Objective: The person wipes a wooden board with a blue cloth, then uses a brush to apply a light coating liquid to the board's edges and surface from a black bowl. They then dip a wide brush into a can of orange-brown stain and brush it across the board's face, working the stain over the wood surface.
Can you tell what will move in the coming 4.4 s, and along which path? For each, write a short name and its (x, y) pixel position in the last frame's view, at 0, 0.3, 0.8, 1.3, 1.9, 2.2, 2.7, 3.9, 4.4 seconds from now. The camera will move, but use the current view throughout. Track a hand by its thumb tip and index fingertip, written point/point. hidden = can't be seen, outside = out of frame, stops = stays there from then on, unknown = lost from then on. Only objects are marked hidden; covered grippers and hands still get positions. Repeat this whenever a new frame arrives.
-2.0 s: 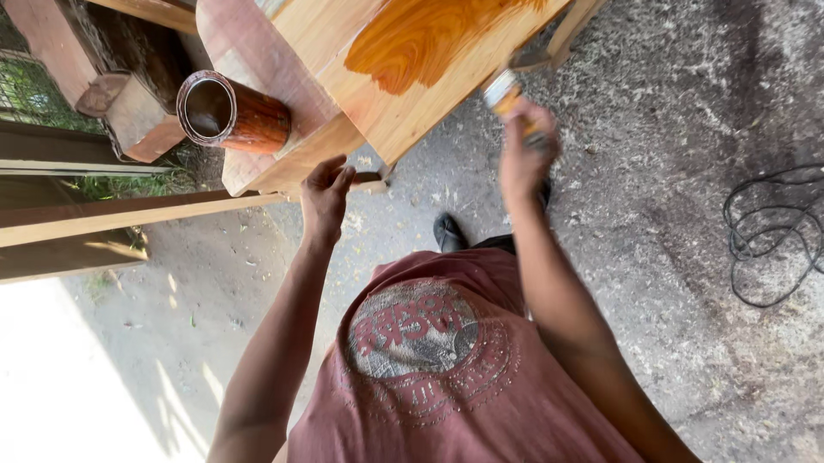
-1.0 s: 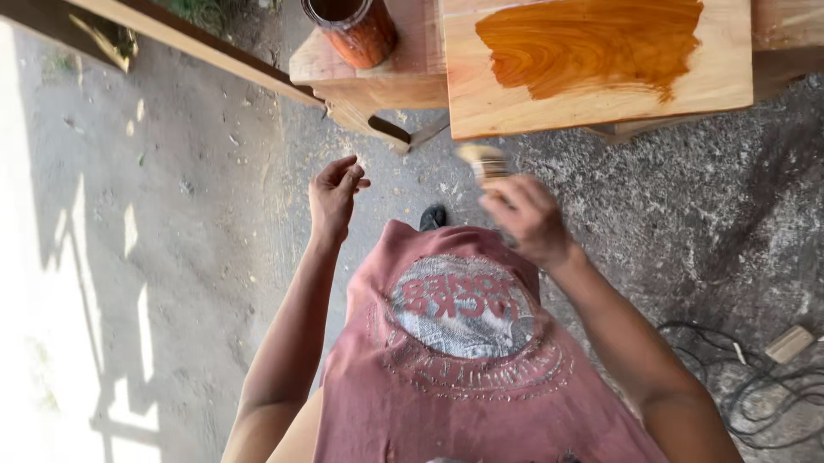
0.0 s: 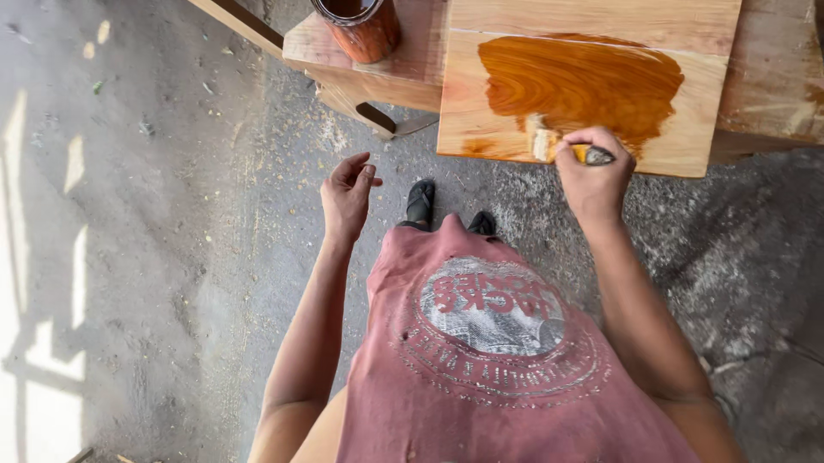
paintbrush with orange handle: (561, 148) (503, 118) (462, 169) (629, 170) (414, 6) (413, 38) (596, 116) (697, 188) (543, 149)
open can of orange-brown stain: (359, 21) (359, 21) (359, 21) outside (387, 16) (399, 31) (417, 19) (384, 12) (375, 16)
left hand: (369, 167)/(367, 156) (368, 167)/(369, 156) (353, 110)/(340, 91) (399, 57)/outside (421, 59)/outside (439, 81)/(368, 3) (443, 71)/outside (416, 67)/outside (409, 69)/outside
right hand: (544, 145)/(547, 143) (496, 121)/(499, 113) (466, 181)/(463, 168) (627, 168)/(635, 162) (417, 20)/outside (403, 45)/(406, 31) (621, 110)/(621, 109) (705, 190)/(712, 182) (546, 161)/(550, 156)

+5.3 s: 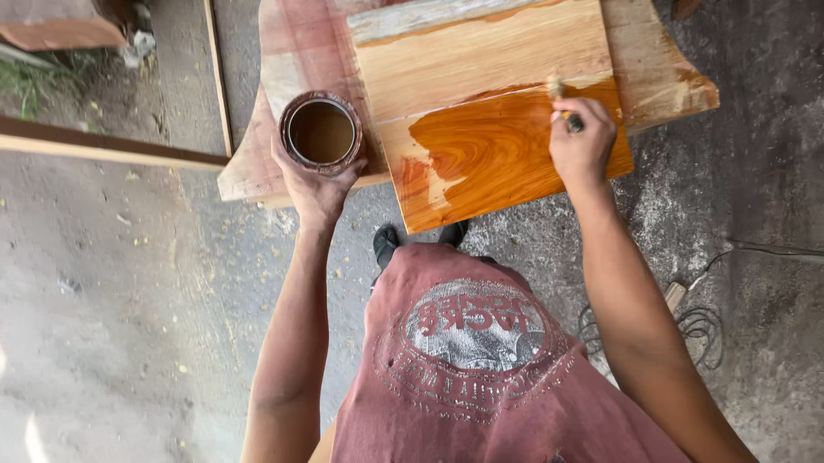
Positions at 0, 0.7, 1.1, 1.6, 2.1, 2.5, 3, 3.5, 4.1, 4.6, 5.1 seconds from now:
paintbrush with orange handle: (564, 111) (639, 108) (459, 222) (437, 217) (464, 212) (477, 186) (377, 178) (455, 149) (592, 56) (637, 47) (510, 73)
open can of orange-brown stain: (321, 132) (317, 137) (324, 134) (332, 129) (335, 128) (335, 129) (267, 171) (278, 185) (335, 160) (339, 158) (335, 164)
left hand: (364, 163)/(281, 125) (364, 165)/(280, 129) (367, 164)/(280, 127) (371, 159)/(288, 123) (374, 156)/(292, 121) (374, 152)/(294, 118) (315, 186)/(224, 168) (323, 206)/(233, 183) (372, 185)/(297, 155) stops
right hand: (571, 107)/(569, 100) (621, 103)/(621, 102) (468, 215)/(462, 211) (439, 213)/(432, 214) (468, 212)/(463, 205) (474, 188)/(474, 181) (374, 191)/(386, 180) (441, 150)/(440, 144) (579, 54)/(576, 55) (617, 48)/(616, 45) (511, 72)/(515, 72)

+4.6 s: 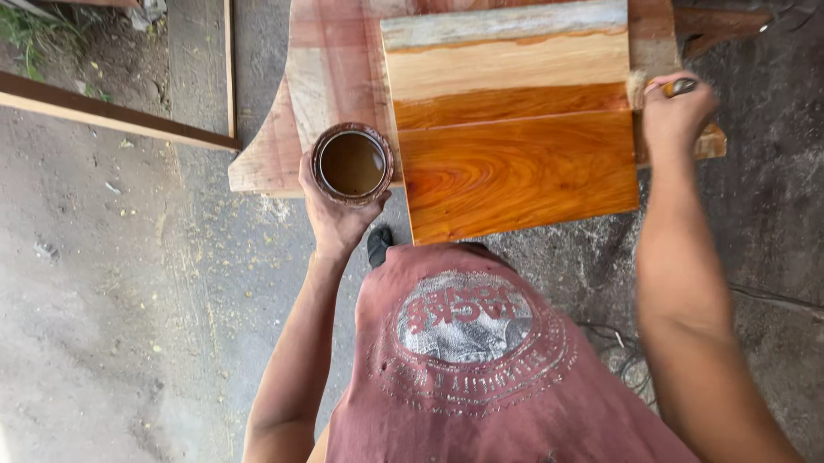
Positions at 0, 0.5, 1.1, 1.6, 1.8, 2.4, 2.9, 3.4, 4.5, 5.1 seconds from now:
paintbrush with orange handle: (658, 90) (531, 98) (545, 140) (392, 161) (431, 145) (576, 92) (544, 76) (444, 83) (441, 49) (458, 56)
open can of orange-brown stain: (352, 163) (347, 168) (359, 161) (384, 155) (384, 152) (350, 138) stops
left hand: (386, 194)/(311, 149) (383, 197)/(311, 152) (393, 187)/(332, 138) (403, 182)/(349, 131) (402, 182)/(343, 128) (389, 163)/(324, 120) (385, 167)/(317, 122) (383, 167)/(305, 122) (381, 163)/(309, 115) (383, 162)/(312, 117)
right hand: (639, 88)/(638, 85) (533, 98)/(537, 98) (543, 143)/(549, 136) (385, 163)/(385, 153) (425, 144)/(432, 136) (579, 89)/(577, 88) (529, 73)/(529, 73) (431, 80)/(435, 80) (433, 45)/(438, 48) (470, 54)/(475, 56)

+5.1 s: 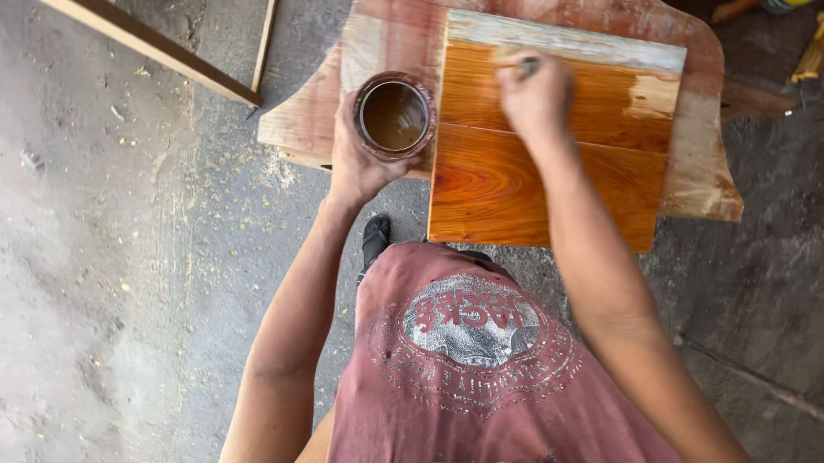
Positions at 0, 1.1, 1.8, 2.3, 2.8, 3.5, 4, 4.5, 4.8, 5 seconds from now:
paintbrush with orange handle: (516, 64) (698, 110) (603, 123) (637, 269) (665, 306) (748, 337) (705, 306) (770, 302) (755, 292) (753, 279)
open can of orange-brown stain: (394, 117) (386, 121) (387, 117) (378, 104) (373, 94) stops
rectangular wooden board: (551, 135) (551, 135) (551, 135) (551, 135) (551, 135) (587, 142) (655, 138) (595, 171) (599, 133) (614, 135)
left hand: (423, 150)/(364, 88) (411, 162)/(348, 96) (416, 171)/(343, 91) (407, 147)/(339, 78) (420, 208)/(391, 169) (579, 204)/(576, 184) (742, 61)/(733, 49) (531, 164)/(521, 152) (523, 167)/(520, 159) (545, 196)/(533, 191)
right hand: (530, 65)/(533, 68) (676, 98)/(680, 98) (601, 121)/(604, 125) (630, 265)/(640, 260) (664, 305)/(677, 300) (743, 332)/(753, 329) (706, 303)/(712, 300) (770, 302)/(779, 295) (755, 289)/(763, 283) (754, 276)/(761, 269)

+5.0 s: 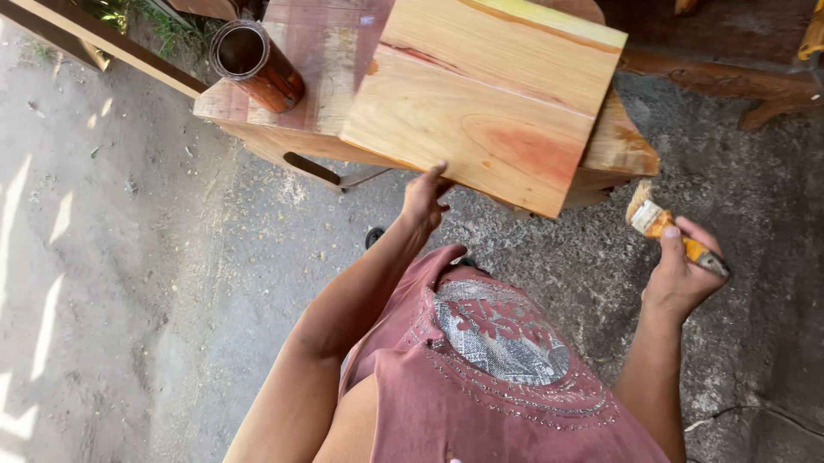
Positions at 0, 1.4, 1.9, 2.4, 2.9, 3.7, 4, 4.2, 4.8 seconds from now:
paintbrush with orange handle: (671, 231) (365, 125) (376, 165) (404, 182) (531, 222) (481, 188) (400, 134) (366, 75) (376, 82)
open can of orange-brown stain: (257, 66) (268, 76) (264, 71) (262, 72) (264, 67) (271, 61) (279, 59) (297, 64) (317, 68)
rectangular wooden board: (487, 93) (470, 83) stops
left hand: (444, 160)/(447, 164) (318, 124)/(247, 82) (316, 119)/(243, 81) (306, 109)/(240, 69) (301, 107)/(238, 59) (315, 96)/(237, 62) (325, 88)/(256, 59) (334, 102)/(279, 59) (359, 118)/(299, 49)
right hand: (669, 228)/(678, 220) (366, 124)/(362, 118) (379, 173)/(381, 164) (414, 192)/(416, 186) (531, 220)/(528, 219) (479, 188)/(479, 188) (394, 134)/(398, 125) (360, 79)/(365, 67) (371, 82)/(379, 77)

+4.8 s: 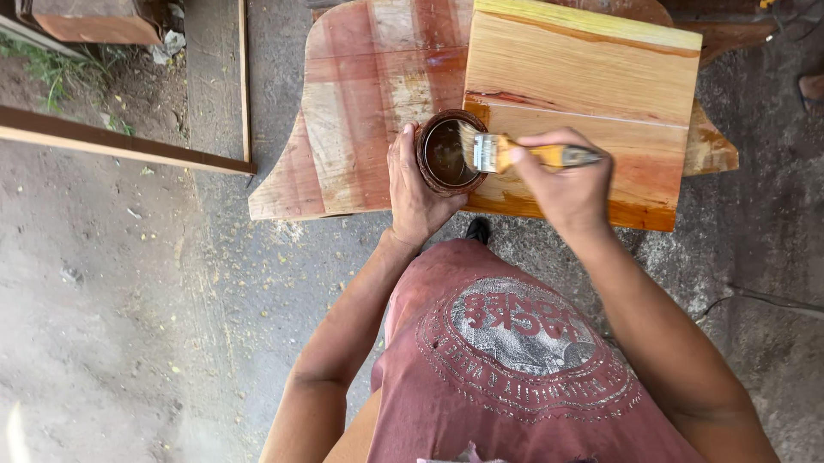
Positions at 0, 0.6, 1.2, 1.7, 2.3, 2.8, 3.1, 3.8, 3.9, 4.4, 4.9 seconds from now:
paintbrush with orange handle: (523, 154) (574, 193) (529, 162) (553, 122) (522, 31) (510, 31) (497, 31) (522, 24) (531, 50) (579, 95) (580, 159)
open can of orange-brown stain: (452, 152) (391, 122) (394, 125) (399, 123) (409, 119) (412, 118) (414, 116) (414, 117) (412, 117) (405, 118) (405, 117)
left hand: (468, 180)/(406, 126) (428, 160)/(343, 101) (432, 161)/(355, 114) (432, 158)/(355, 114) (436, 149)/(355, 110) stops
right hand: (516, 154)/(525, 148) (565, 187)/(569, 190) (537, 158)/(540, 159) (550, 117)/(553, 121) (505, 44)/(504, 38) (503, 49)/(498, 41) (497, 57)/(493, 50) (518, 26)/(519, 25) (544, 37)/(544, 39) (570, 82)/(574, 85) (556, 144)/(560, 149)

